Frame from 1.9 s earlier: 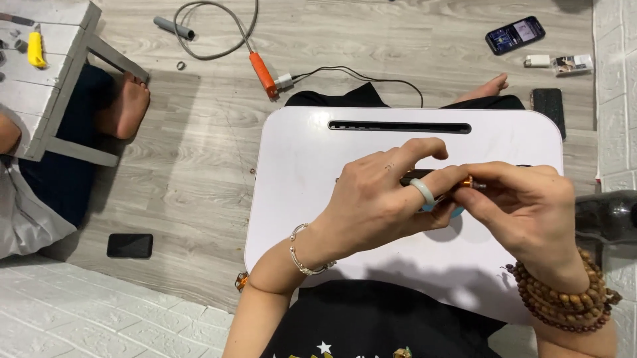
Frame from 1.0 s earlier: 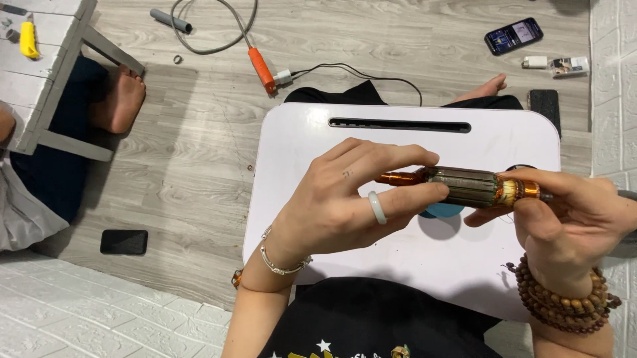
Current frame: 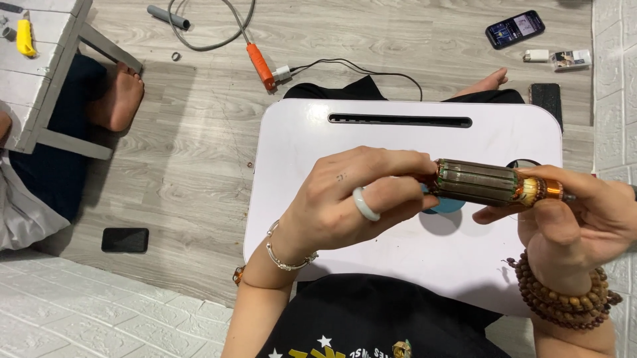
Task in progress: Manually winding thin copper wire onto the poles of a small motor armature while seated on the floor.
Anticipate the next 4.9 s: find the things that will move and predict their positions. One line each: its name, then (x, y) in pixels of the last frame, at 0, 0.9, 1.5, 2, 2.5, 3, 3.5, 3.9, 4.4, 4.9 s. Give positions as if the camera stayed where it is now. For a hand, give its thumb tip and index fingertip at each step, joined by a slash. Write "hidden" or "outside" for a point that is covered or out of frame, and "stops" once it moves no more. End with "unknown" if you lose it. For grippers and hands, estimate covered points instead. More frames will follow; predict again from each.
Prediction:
left hand: (432, 198)/(419, 193) (437, 215)/(431, 196) (434, 209)/(452, 207) (444, 218)/(446, 210) (431, 194)/(450, 168) (425, 200)/(454, 166) (427, 209)/(460, 187) (424, 204)/(461, 179) (430, 193)/(458, 167) (430, 197)/(457, 163)
right hand: (542, 201)/(525, 169) (530, 205)/(518, 169) (537, 201)/(520, 171) (552, 203)/(528, 168) (550, 205)/(533, 169) (543, 196)/(526, 169) (540, 189)/(521, 162) (551, 173)/(528, 158) (543, 170)/(524, 155) (543, 167)/(522, 157)

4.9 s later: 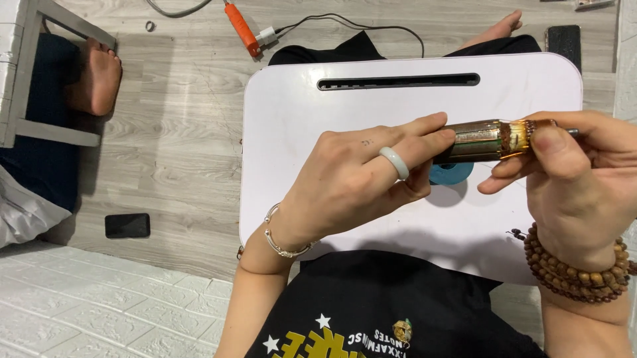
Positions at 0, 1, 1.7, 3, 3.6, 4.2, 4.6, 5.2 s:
small motor armature: (472, 142) (476, 155) (473, 156) (500, 172) (446, 170) (419, 145) (415, 136) (435, 185)
thin copper wire: hidden hidden hidden hidden hidden (473, 144) (456, 142) (487, 162)
left hand: (421, 174)/(447, 136) (423, 185)/(442, 159) (428, 182)/(432, 167) (448, 197)/(452, 181) (481, 187)/(496, 147) (445, 161)/(451, 109) (440, 152)/(446, 101) (447, 188)/(458, 153)
right hand: (551, 129)/(527, 119) (555, 149)/(533, 130) (558, 152)/(539, 136) (585, 180)/(562, 144) (497, 173)/(504, 145) (477, 153)/(478, 148) (460, 155)/(461, 144) (474, 162)/(476, 167)

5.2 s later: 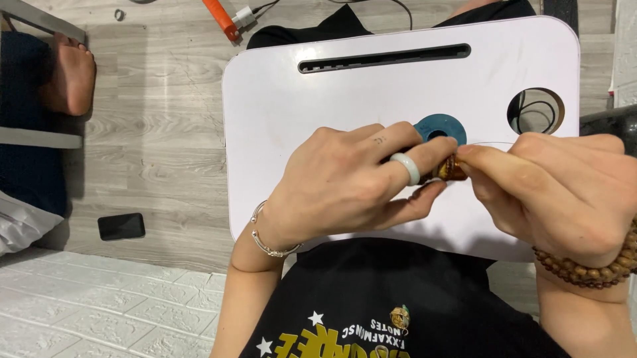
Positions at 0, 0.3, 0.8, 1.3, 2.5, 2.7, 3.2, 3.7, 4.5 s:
small motor armature: (423, 173) (424, 188) (388, 143) (395, 128) (414, 174) (407, 173) (370, 154) (379, 130) (418, 164)
thin copper wire: (478, 144) (457, 165) (444, 150) (431, 134) hidden hidden hidden (451, 128) (479, 138)
left hand: (436, 175)/(445, 136) (445, 189)/(439, 156) (424, 155)/(435, 98) (420, 140)/(424, 81) (448, 180)/(459, 157) (437, 182)/(442, 140) (416, 166)/(427, 114) (417, 137)/(424, 91) (438, 156)/(433, 121)
right hand: (464, 145)/(466, 150) (467, 165)/(468, 151) (458, 142)/(459, 122) (446, 143)/(440, 138) (467, 149)/(458, 142) (458, 156)/(454, 131) (464, 129)/(470, 118) (454, 142)/(457, 136) (453, 150)/(459, 154)

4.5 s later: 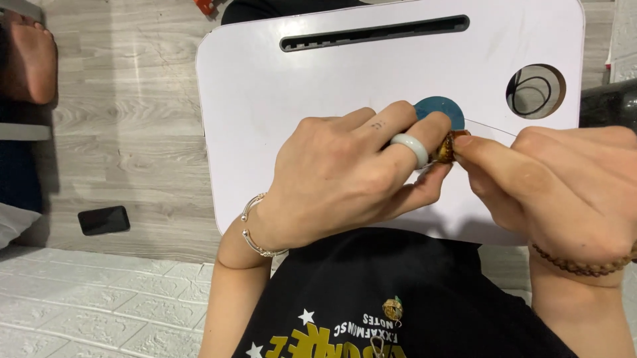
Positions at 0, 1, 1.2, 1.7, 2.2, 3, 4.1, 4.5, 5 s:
small motor armature: (418, 157) (385, 151) (381, 133) (409, 132) (426, 170) (414, 171) (409, 162) (396, 199) (420, 229)
thin copper wire: (486, 125) hidden hidden (447, 134) (486, 131) hidden (472, 208) (477, 175) (482, 137)
left hand: (440, 147)/(435, 108) (427, 170)/(442, 107) (427, 145)/(434, 77) (423, 137)/(439, 79) (423, 172)/(455, 129) (442, 163)/(449, 143) (446, 155)/(453, 123) (432, 201)/(444, 166) (447, 225)/(450, 196)
right hand: (456, 140)/(462, 143) (463, 132)/(474, 108) (454, 126)/(463, 113) (457, 136)/(456, 145) (461, 142)/(470, 141) (469, 154)/(465, 129) (506, 243)/(503, 239) (459, 158)/(444, 145) (513, 44)/(528, 41)

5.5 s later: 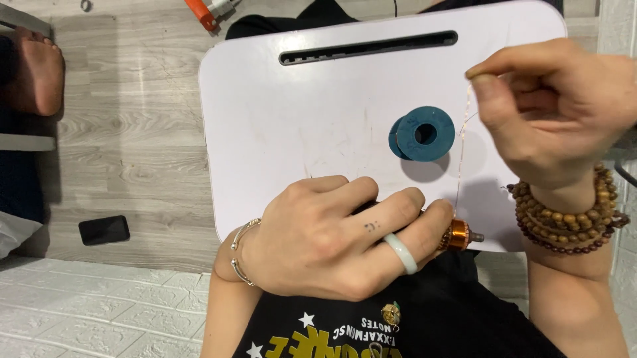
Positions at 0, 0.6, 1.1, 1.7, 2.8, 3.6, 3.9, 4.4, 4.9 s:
small motor armature: (413, 233) (379, 221) (401, 224) (396, 220) (372, 190) (364, 166) (367, 142) (393, 163) (405, 183)
thin copper wire: (462, 149) (459, 169) (456, 189) hidden (408, 108) (423, 128) (428, 135) (437, 147) (447, 159)
left hand: (438, 226)/(446, 204) (414, 215)/(437, 207) (426, 217)/(442, 201) (426, 220)/(440, 198) (419, 194)/(415, 179) (411, 183)/(415, 134) (413, 155)/(411, 100) (415, 162)/(417, 134) (424, 179)/(430, 159)
right hand: (478, 67)/(488, 65) (436, 187)/(411, 114) (462, 188)/(464, 170) (432, 151)/(433, 151) (437, 189)/(431, 93) (443, 146)/(453, 147) (443, 141)/(440, 138) (448, 129)/(446, 151) (452, 147)/(456, 142)

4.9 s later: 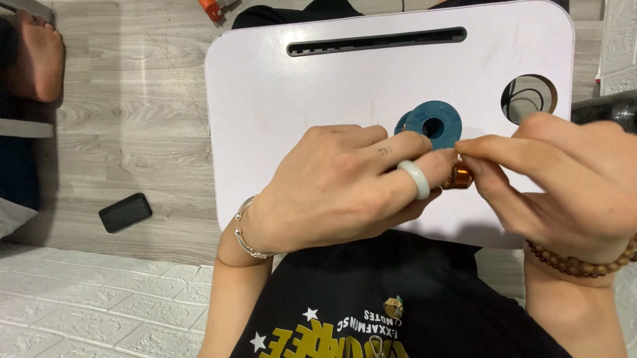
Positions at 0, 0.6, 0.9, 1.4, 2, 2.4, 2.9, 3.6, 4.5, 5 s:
small motor armature: (418, 179) (403, 181) (390, 145) (393, 132) (406, 139) (413, 163) (424, 182) (404, 150) (426, 160) (428, 177)
thin copper wire: (459, 156) (450, 145) (446, 139) (439, 130) (445, 143) (480, 104) (471, 98) hidden (496, 119) (491, 118)
left hand: (437, 175)/(445, 155) (431, 188)/(440, 154) (419, 158)/(421, 111) (423, 151)/(415, 91) (422, 141)/(432, 96) (427, 155)/(437, 123) (431, 176)/(449, 162) (435, 159)/(438, 103) (442, 149)/(460, 124) (461, 172)/(447, 138)
right hand: (464, 144)/(469, 139) (443, 153)/(440, 156) (446, 144)/(445, 120) (448, 142)/(456, 135) (454, 144)/(452, 143) (453, 138)/(459, 145) (466, 162)/(461, 149) (459, 147)/(452, 124) (465, 148)/(466, 156) (465, 157)/(473, 148)

